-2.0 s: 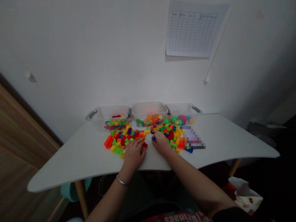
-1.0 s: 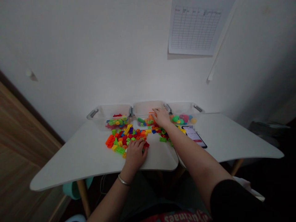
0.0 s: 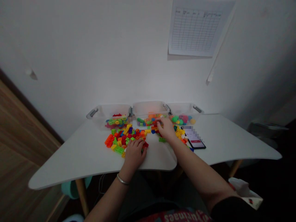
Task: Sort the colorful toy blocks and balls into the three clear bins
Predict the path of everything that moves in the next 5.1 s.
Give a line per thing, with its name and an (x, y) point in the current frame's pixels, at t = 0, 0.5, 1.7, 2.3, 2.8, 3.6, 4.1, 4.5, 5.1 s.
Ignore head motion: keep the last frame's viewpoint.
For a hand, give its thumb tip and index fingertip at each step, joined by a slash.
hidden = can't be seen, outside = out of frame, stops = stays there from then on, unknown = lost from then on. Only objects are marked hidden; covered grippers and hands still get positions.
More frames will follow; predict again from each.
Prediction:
small yellow-orange block: hidden hidden (153, 134) (160, 109) hidden hidden hidden hidden hidden
right hand: (158, 123)/(155, 120) (156, 137)/(155, 128) (154, 137)/(151, 136) (160, 109)/(158, 108) (157, 112)/(157, 114) (155, 138)/(153, 130) (154, 137)/(152, 129) (155, 136)/(153, 127) (152, 134)/(150, 129)

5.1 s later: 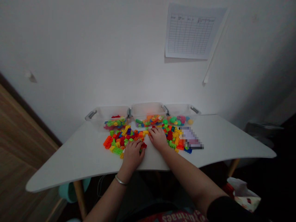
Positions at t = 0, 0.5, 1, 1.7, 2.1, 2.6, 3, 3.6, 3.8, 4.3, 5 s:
small orange block: (150, 131) (149, 135) (151, 131) (156, 113) hidden hidden hidden hidden hidden hidden hidden
blue square block: (151, 133) (151, 133) (151, 133) (151, 133) (151, 133) (151, 133) (151, 133) (151, 137) (150, 138) (152, 134) (158, 112)
right hand: (150, 135)/(148, 130) (149, 137)/(148, 136) (151, 131)/(149, 129) (156, 111)/(157, 114) (156, 111)/(154, 113) (152, 137)/(149, 131) (152, 139)/(150, 134) (152, 139)/(150, 136) (150, 139)/(150, 137) (152, 135)/(151, 133) (159, 111)/(158, 111)

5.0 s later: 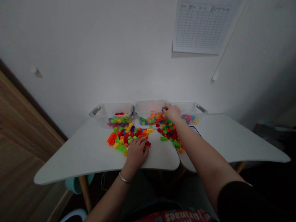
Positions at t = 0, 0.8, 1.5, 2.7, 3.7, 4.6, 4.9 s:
long yellow block: (150, 130) (150, 130) (149, 130) (153, 134) (152, 143) (157, 141) (158, 139)
right hand: (164, 109)/(163, 109) (167, 115)/(164, 113) (152, 139)/(150, 129) (156, 136)/(152, 132) (159, 116)/(156, 115) (157, 142)/(157, 138) (158, 139)/(157, 139)

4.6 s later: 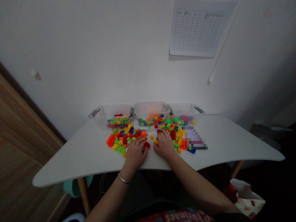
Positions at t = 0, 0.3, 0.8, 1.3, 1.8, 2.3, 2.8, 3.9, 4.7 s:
long yellow block: (156, 142) (156, 140) (165, 123) (156, 111) hidden hidden hidden hidden hidden
small yellow block: (152, 137) (152, 137) (152, 137) (152, 137) (152, 137) (152, 137) (152, 139) (160, 112) hidden
right hand: (156, 142)/(156, 138) (157, 140)/(156, 140) (164, 124)/(165, 121) (158, 113)/(155, 112) (155, 112)/(152, 112) (153, 141)/(150, 135) (154, 141)/(150, 137) (161, 113)/(159, 109) (154, 116)/(154, 111)

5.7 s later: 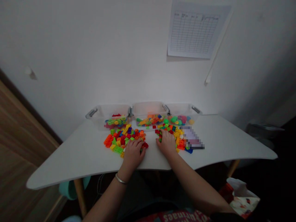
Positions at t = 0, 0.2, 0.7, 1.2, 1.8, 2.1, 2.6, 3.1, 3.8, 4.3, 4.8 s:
lime green block: (160, 139) (159, 138) (152, 140) (150, 144) (158, 122) (155, 111) hidden hidden hidden hidden hidden
bright orange block: (142, 132) (142, 132) (142, 132) (142, 132) (142, 132) (142, 132) (142, 132) (142, 132) (144, 133) (146, 135) (149, 136)
right hand: (159, 138)/(161, 130) (158, 139)/(157, 130) (156, 140)/(152, 135) (150, 146)/(148, 141) (158, 123)/(154, 121) (155, 112)/(151, 110) (149, 114)/(149, 114) (152, 130)/(148, 127) (149, 139)/(144, 135) (150, 139)/(146, 133) (150, 137)/(147, 133)

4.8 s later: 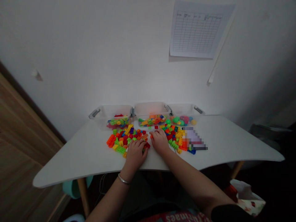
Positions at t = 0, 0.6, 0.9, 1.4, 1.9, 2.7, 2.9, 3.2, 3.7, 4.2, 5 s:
bright orange block: (152, 136) (160, 121) (157, 110) (155, 116) hidden hidden hidden hidden hidden hidden hidden
red block: hidden (157, 131) (157, 131) (157, 131) (157, 131) (156, 133) (155, 134) (155, 134) (156, 136) (160, 123) (158, 118)
right hand: (152, 137)/(149, 133) (159, 122)/(157, 117) (157, 111)/(157, 108) (156, 112)/(157, 114) (157, 116)/(154, 112) (157, 137)/(155, 128) (158, 136)/(154, 130) (157, 136)/(153, 132) (156, 137)/(156, 136) (159, 124)/(158, 120) (159, 111)/(159, 114)

